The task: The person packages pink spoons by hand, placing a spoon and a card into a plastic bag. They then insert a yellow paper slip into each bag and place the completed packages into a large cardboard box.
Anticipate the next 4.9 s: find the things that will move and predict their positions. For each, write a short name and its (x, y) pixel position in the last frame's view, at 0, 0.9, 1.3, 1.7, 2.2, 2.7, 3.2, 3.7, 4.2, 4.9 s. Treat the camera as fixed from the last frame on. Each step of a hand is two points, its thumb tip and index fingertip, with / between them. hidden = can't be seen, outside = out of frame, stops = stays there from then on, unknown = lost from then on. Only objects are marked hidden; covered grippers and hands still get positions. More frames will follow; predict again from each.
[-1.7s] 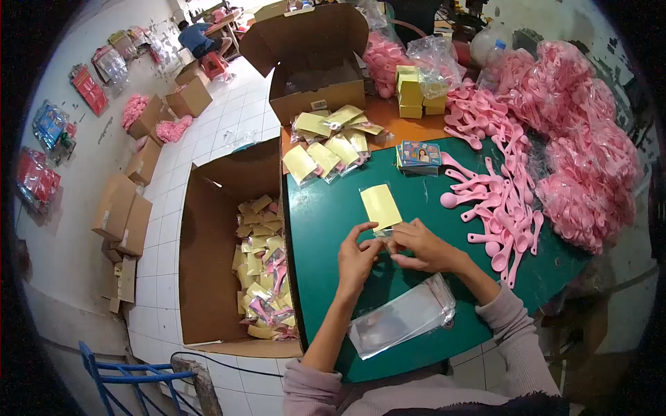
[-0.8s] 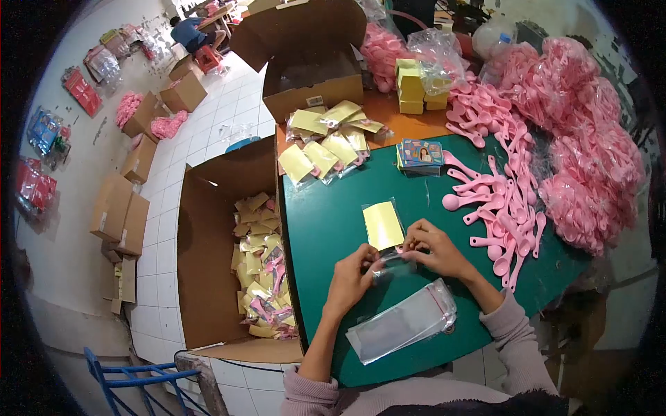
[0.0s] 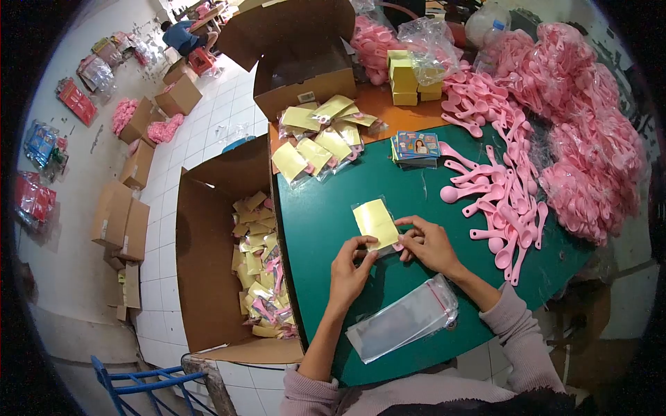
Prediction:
bagged spoon with yellow-backed card: (376, 225) (304, 159) stops
pink plastic spoon: (462, 191) (468, 179) (435, 239) (418, 256) (394, 260) (353, 270) (355, 262) (384, 282) (386, 251) hidden
clear plastic bag: hidden (409, 316) (393, 300) (387, 295) (383, 273) (359, 253) (369, 247) (396, 268) (399, 239) (374, 219)
picture card with yellow back: (417, 145) (417, 145) (417, 145) (417, 145) (417, 145) (418, 143) (407, 207) (399, 258) (396, 233) (371, 208)
left hand: (375, 252)/(370, 243) (416, 292)/(409, 281) (395, 274)/(390, 265) (392, 270)/(390, 257) (380, 262)/(388, 262) (345, 227)/(365, 224) (360, 219)/(375, 222) (396, 243)/(398, 228) (359, 244)/(357, 226) (357, 243)/(351, 228)
right hand: (401, 236)/(397, 228) (478, 192)/(476, 187) (446, 223)/(447, 213) (427, 239)/(440, 221) (418, 234)/(418, 230) (428, 139)/(434, 131) (425, 181)/(426, 174) (405, 251)/(406, 234) (412, 235)/(415, 225) (395, 233)/(391, 210)

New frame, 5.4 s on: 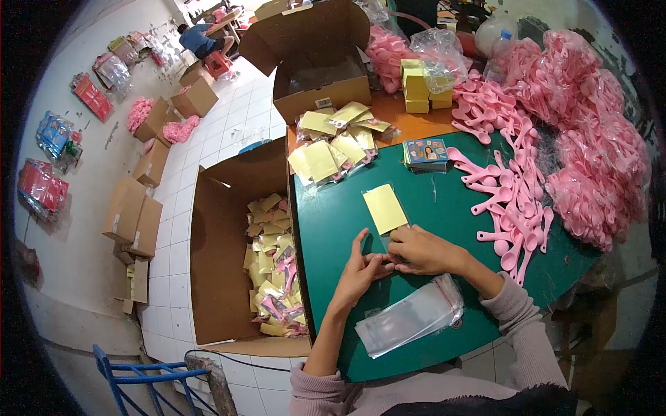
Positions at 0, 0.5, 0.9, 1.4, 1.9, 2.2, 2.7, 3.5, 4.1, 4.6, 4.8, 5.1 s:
clear plastic bag: (387, 216) (387, 220) (384, 217) (386, 220) (384, 222) (314, 173) (294, 181) stops
picture card with yellow back: (385, 208) (384, 209) (382, 209) (385, 217) (383, 220) (313, 171) (292, 179) stops
pink plastic spoon: (462, 160) (462, 160) (462, 160) (462, 160) (462, 160) (463, 159) (486, 132) (431, 238) (424, 253) (411, 254) (372, 251) (362, 241)
clear plastic bag: hidden hidden hidden hidden hidden hidden (416, 310) (403, 294) (397, 293) (401, 262) (382, 228) (371, 224)
left hand: (379, 253)/(366, 232) (377, 253)/(361, 232) (373, 248)/(373, 237) (386, 252)/(382, 249) (385, 246)/(380, 236) (328, 202)/(313, 186) (423, 285)/(418, 275) (404, 270)/(394, 245) (407, 275)/(401, 250) (396, 257)/(408, 270) (372, 212)/(389, 220) (358, 200)/(374, 202)
right hand: (397, 269)/(396, 257) (457, 184)/(456, 183) (403, 256)/(400, 231) (406, 237)/(411, 239) (406, 234)/(406, 227) (461, 160)/(461, 157) (483, 146)/(480, 137) (449, 217)/(448, 212) (440, 229)/(438, 221) (434, 224)/(433, 219) (430, 172)/(421, 174) (438, 144)/(445, 138)

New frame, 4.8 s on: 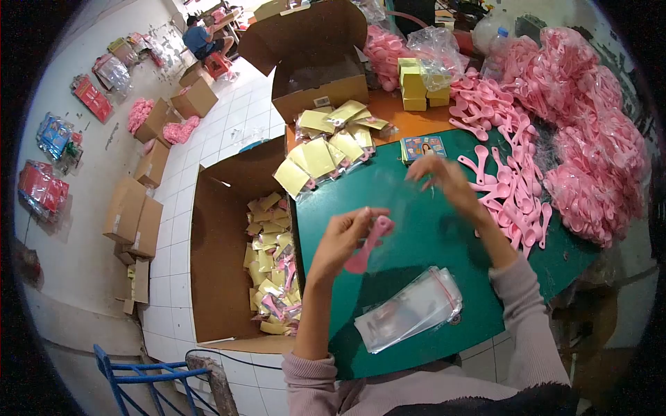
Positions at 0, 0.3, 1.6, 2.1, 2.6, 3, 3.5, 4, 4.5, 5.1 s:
pink plastic spoon: (368, 245) (359, 236) (375, 253) (388, 247) hidden hidden hidden hidden hidden hidden
clear plastic bag: (379, 224) (369, 220) (386, 244) (392, 238) (401, 225) (386, 224) (383, 226) (383, 230) (382, 226) (377, 226)
picture card with yellow back: (424, 148) (425, 147) (389, 241) (392, 234) (395, 221) (383, 214) (381, 217) (383, 222) (383, 216) (376, 217)
left hand: (369, 208)/(386, 215) (355, 196)/(371, 198) (390, 223)/(391, 230) (391, 220)/(376, 211) (364, 250)/(386, 255) (383, 259)/(384, 250) (374, 261)/(368, 245) (376, 260)/(363, 246) (382, 264)/(352, 243) (377, 263)/(360, 245)
right hand: (427, 168)/(418, 170) (436, 141)/(442, 135) (409, 226)/(411, 222) (403, 230)/(402, 222) (411, 222)/(412, 211) (396, 238)/(391, 222) (390, 277)/(388, 267) (400, 286)/(404, 276) (411, 263)/(395, 239) (395, 251)/(394, 233)

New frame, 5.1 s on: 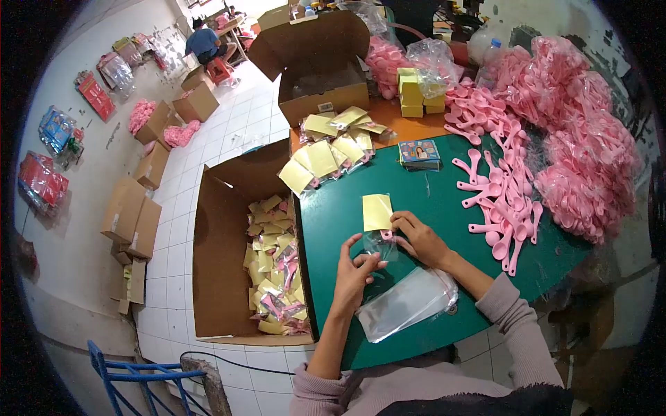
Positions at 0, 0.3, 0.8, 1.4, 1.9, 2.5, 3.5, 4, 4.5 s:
clear plastic bag: (378, 220) (379, 218) (384, 217) (384, 224) (386, 224) (387, 228) (321, 158) stops
picture card with yellow back: (377, 212) (380, 210) (382, 210) (384, 220) (385, 221) (387, 226) (320, 157) stops
pink plastic spoon: hidden hidden (478, 196) (478, 196) (478, 196) (478, 196) (468, 194) (443, 225) (416, 215)
clear plastic bag: hidden hidden hidden hidden hidden hidden (412, 288) (399, 276) (408, 234)
left hand: (378, 254)/(361, 238) (392, 261)/(377, 238) (388, 259)/(387, 248) (380, 245)/(377, 242) (383, 245)/(377, 247) (381, 244)/(376, 238) (414, 269)/(409, 261) (404, 256)/(400, 247) (400, 224)/(405, 228)
right hand: (394, 244)/(393, 227) (394, 244)/(393, 231) (400, 236)/(399, 228) (409, 250)/(403, 227) (406, 241)/(406, 239) (405, 233)/(405, 229) (478, 190)/(481, 182) (463, 211)/(467, 202) (429, 197)/(433, 186)

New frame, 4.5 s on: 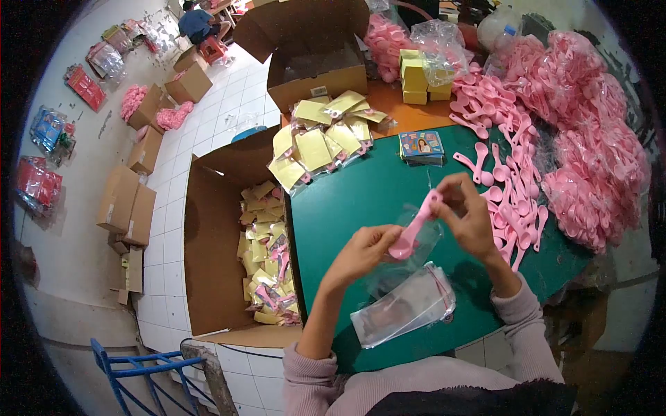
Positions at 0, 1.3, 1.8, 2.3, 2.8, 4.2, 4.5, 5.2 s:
pink plastic spoon: (415, 226) (367, 234) (386, 227) (386, 180) hidden hidden hidden hidden
clear plastic bag: (406, 241) (388, 216) (394, 217) (399, 179) (372, 195) (371, 200) (369, 202) (305, 131)
picture card with yellow back: (421, 144) (402, 198) (391, 210) (388, 171) (367, 185) (368, 196) (368, 199) (304, 129)
clear plastic bag: (390, 277) (387, 259) stops
left hand: (397, 232)/(402, 233) (376, 198)/(382, 205) (374, 223)/(371, 203) (355, 206)/(354, 197) (364, 229)/(359, 213) (366, 229)/(363, 227) (364, 225)/(356, 220) (397, 236)/(387, 217)
right hand: (431, 208)/(436, 194) (413, 195)/(416, 185) (411, 202)/(415, 194) (402, 182)/(406, 168) (378, 243)/(376, 230) (391, 216)/(393, 217) (392, 210)/(396, 210) (477, 175)/(485, 167)

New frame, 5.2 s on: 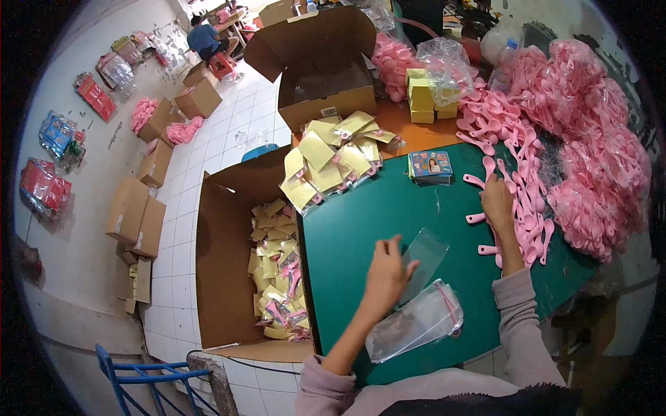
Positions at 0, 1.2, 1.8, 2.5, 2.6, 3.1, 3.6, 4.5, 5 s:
clear plastic bag: (420, 262) (392, 266) (389, 261) (391, 263) (391, 264) (390, 261) (392, 265) (386, 228) (381, 231)
pink plastic spoon: (488, 173) (415, 212) (421, 200) (411, 211) (409, 216) (413, 209) (405, 226) (373, 256) (368, 257)
left hand: (407, 255)/(397, 236) (391, 231)/(395, 227) (387, 229)/(395, 225) (389, 230)/(395, 224) (392, 233)/(398, 228) (388, 229)/(394, 222) (389, 225)/(398, 221) (375, 210)/(391, 211) (374, 212)/(387, 214)
right hand: (484, 192)/(491, 184) (431, 192)/(430, 179) (441, 181)/(445, 170) (431, 190)/(434, 178) (428, 193)/(431, 181) (434, 187)/(439, 174) (422, 200)/(426, 190) (432, 160)/(432, 158) (437, 169)/(440, 164)

